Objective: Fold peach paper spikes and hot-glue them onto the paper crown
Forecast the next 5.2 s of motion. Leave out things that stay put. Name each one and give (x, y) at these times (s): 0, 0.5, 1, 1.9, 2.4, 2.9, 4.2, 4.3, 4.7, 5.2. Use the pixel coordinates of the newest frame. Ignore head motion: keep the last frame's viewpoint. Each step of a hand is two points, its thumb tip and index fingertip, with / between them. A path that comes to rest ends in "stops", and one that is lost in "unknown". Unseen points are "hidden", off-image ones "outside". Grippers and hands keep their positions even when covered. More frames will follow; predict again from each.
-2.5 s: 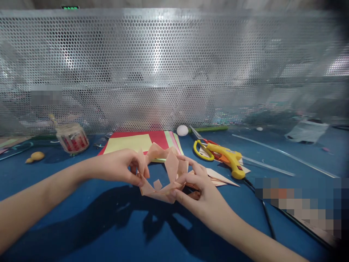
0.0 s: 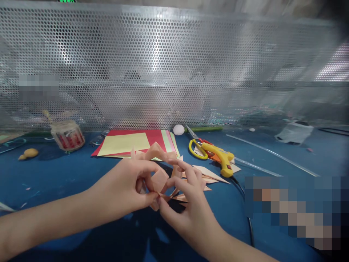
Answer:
peach paper crown: (159, 177) (159, 177) (158, 176) (155, 173) (149, 170) (143, 168) stops
yellow hot glue gun: (221, 156) (221, 156) (221, 156) (221, 156) (221, 156) (222, 156) (213, 170) (211, 168) stops
folded peach paper spike: hidden hidden hidden hidden (196, 208) (196, 208) (194, 236) (192, 232) (193, 228) (193, 228)
folded peach paper spike: hidden hidden hidden hidden (189, 195) (189, 195) hidden hidden (187, 245) (187, 245)
left hand: (155, 198)/(159, 195) (157, 198)/(160, 198) (162, 198)/(159, 199) (158, 188)/(148, 194) unknown
right hand: (161, 195)/(161, 196) (160, 197)/(159, 198) (159, 198)/(159, 195) (158, 195)/(155, 182) (220, 158)/(228, 155) (223, 165)/(228, 160) (201, 179)/(208, 179) (201, 180)/(208, 179) (202, 178)/(211, 181) (202, 177)/(210, 179)

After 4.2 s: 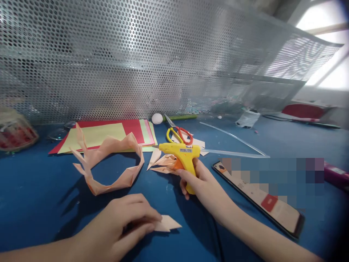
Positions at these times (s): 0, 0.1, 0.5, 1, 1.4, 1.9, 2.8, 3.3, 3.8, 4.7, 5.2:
yellow hot glue gun: (184, 157) (182, 156) (184, 156) (184, 154) (193, 150) (196, 148) (187, 177) (188, 180) (186, 180) (183, 188) (183, 190)
folded peach paper spike: (165, 224) (164, 220) (164, 217) (164, 217) (164, 217) (161, 195) (147, 204) (150, 215) (150, 218) (150, 223) (145, 227)
folded peach paper spike: hidden hidden (159, 233) (158, 235) (158, 223) (164, 184) stops
left hand: (151, 222)/(161, 232) (152, 226)/(161, 230) (151, 234)/(167, 240) (146, 231)/(160, 234) (153, 228)/(163, 240) (147, 230)/(164, 196) (153, 211)/(157, 192) (138, 204)/(147, 219) (142, 217)/(146, 225) (140, 215)/(146, 232) (142, 213)/(145, 228)
right hand: (174, 167)/(181, 166) (174, 168)/(181, 166) (175, 166)/(184, 167) (175, 165)/(182, 166) (181, 153)/(191, 163) (184, 150)/(194, 167) (193, 193)/(202, 189) (196, 194)/(203, 191) (193, 195)/(201, 192) (194, 201)/(189, 198) (193, 202)/(195, 200)

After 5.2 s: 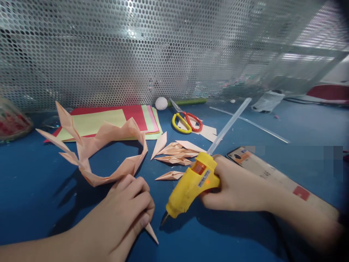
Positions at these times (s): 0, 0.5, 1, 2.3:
yellow hot glue gun: (194, 183) (194, 184) (194, 180) (198, 175)
folded peach paper spike: (149, 229) (151, 232) (155, 216) (154, 218)
left hand: (146, 209)/(149, 226) (144, 210)/(150, 230) (141, 216)/(157, 216) (140, 204)/(145, 226)
right hand: (205, 196)/(208, 195) (205, 195)/(212, 194) (205, 193)/(208, 197) (206, 189)/(194, 185)

